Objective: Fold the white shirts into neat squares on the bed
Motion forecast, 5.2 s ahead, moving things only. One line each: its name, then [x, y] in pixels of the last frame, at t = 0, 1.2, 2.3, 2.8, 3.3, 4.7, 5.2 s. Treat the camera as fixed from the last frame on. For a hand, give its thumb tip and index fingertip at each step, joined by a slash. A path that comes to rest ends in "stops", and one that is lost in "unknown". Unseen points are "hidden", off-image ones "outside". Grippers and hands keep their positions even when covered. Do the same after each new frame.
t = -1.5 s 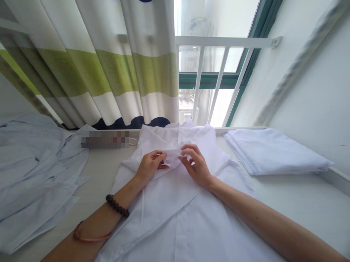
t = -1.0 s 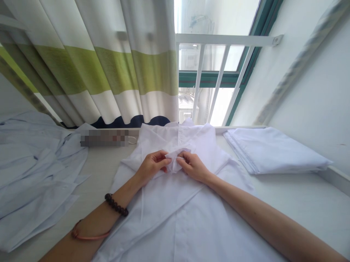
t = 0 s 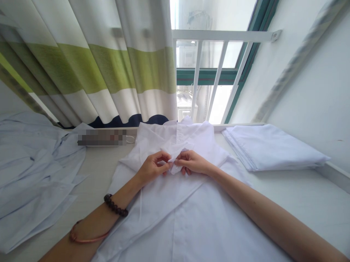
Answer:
right hand: [175, 163]/[176, 167] [174, 164]/[177, 165] [174, 163]/[176, 162] [175, 162]/[176, 155] [175, 159]/[179, 160] stops

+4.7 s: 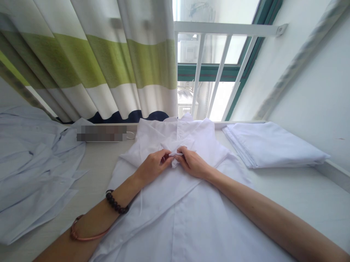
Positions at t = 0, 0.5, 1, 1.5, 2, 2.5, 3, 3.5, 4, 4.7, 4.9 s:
left hand: [174, 158]/[172, 157] [172, 157]/[172, 159] [170, 158]/[170, 162] [172, 160]/[168, 163] [172, 159]/[170, 162] [175, 163]/[171, 160] stops

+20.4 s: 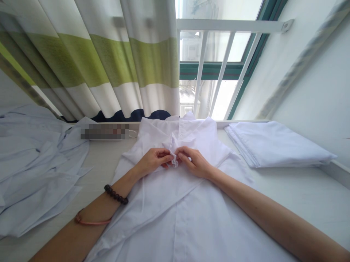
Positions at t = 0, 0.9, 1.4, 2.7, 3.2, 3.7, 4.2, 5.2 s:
left hand: [177, 158]/[174, 160] [173, 158]/[175, 155] [174, 158]/[170, 158] [174, 165]/[171, 163] [172, 164]/[174, 158] [174, 168]/[175, 161] [172, 166]/[175, 160] [176, 160]/[175, 156]
right hand: [180, 156]/[177, 158] [176, 158]/[173, 155] [177, 158]/[177, 157] [179, 163]/[180, 165] [178, 165]/[177, 167] [177, 169]/[177, 171] [176, 166]/[178, 168] [177, 161]/[177, 161]

